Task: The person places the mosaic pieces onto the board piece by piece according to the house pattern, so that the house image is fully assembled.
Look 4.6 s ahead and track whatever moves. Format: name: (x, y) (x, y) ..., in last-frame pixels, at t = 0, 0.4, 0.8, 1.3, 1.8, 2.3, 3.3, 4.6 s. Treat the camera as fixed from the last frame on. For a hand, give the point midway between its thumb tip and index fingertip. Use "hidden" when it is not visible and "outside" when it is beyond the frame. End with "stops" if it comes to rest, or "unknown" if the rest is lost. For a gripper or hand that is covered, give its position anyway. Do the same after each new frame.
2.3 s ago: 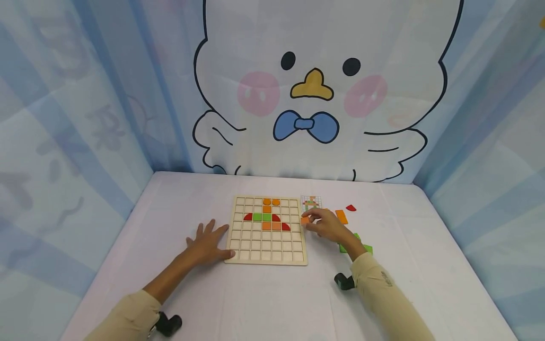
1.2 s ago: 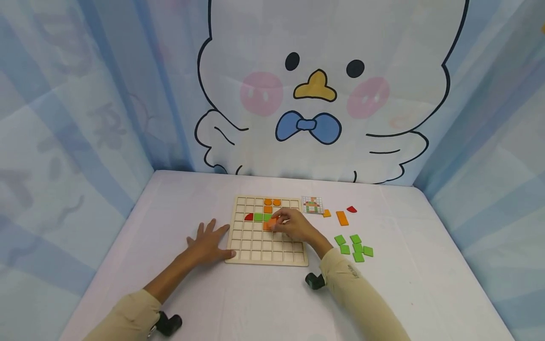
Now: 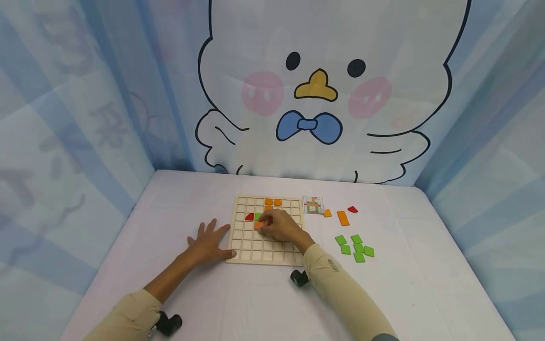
right hand: (261, 226) (262, 226) (262, 226) (262, 226) (278, 221) (306, 216) (331, 212) (328, 214)

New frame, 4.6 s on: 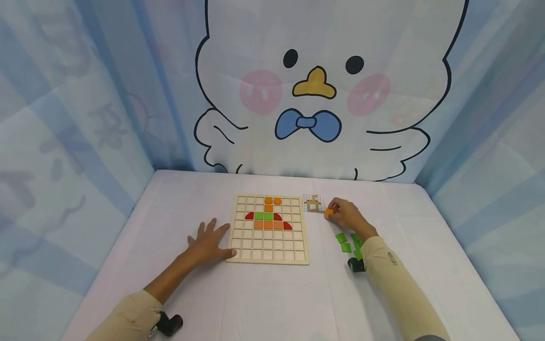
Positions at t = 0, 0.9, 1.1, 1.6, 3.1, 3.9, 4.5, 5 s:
yellow-orange square tile: (329, 212) (327, 213) (321, 212) (312, 213) (262, 219) (250, 223) stops
right hand: (328, 212) (323, 214) (319, 213) (311, 215) (263, 221) (252, 224) stops

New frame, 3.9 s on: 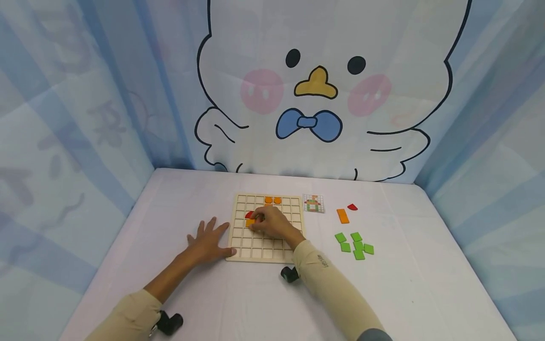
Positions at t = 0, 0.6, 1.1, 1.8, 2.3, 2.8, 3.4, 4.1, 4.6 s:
right hand: (252, 223) (252, 223) (252, 224) (300, 207) (345, 204) (352, 206) (354, 209) stops

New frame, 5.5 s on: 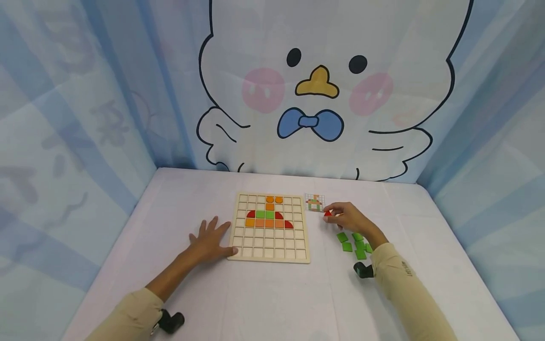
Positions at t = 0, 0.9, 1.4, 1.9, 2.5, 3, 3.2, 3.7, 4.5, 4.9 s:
red quarter-circle tile: (328, 213) (280, 209) (257, 213) (245, 220) (240, 222) stops
right hand: (324, 215) (280, 210) (259, 215) (246, 221) (244, 222) (244, 223) (244, 223) (259, 216) (329, 226) (342, 236)

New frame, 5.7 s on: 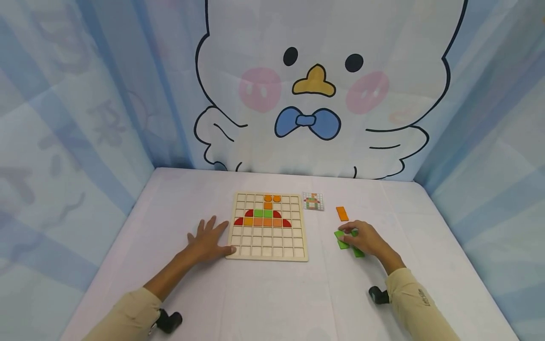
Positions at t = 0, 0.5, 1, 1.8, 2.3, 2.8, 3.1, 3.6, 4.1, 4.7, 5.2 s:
green square tile: (339, 235) (340, 235) (341, 231) (311, 227) (287, 223) (269, 223) (262, 225) (251, 229) stops
right hand: (340, 234) (342, 235) (337, 231) (310, 229) (287, 223) (271, 223) (264, 225) (253, 229) (251, 231) (250, 231) (262, 224)

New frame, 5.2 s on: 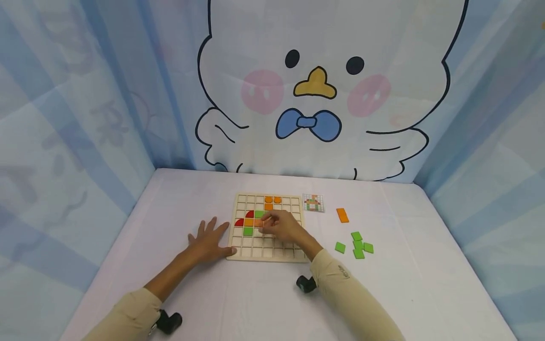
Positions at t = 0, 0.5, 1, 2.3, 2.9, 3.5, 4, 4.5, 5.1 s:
green square tile: (340, 247) (340, 247) (340, 247) (339, 246) (340, 248) (335, 243) (319, 240) (292, 236) (266, 235)
right hand: (263, 225) (315, 228) (339, 245) (338, 246) (338, 248) (331, 243) (318, 240) (293, 237) (269, 235)

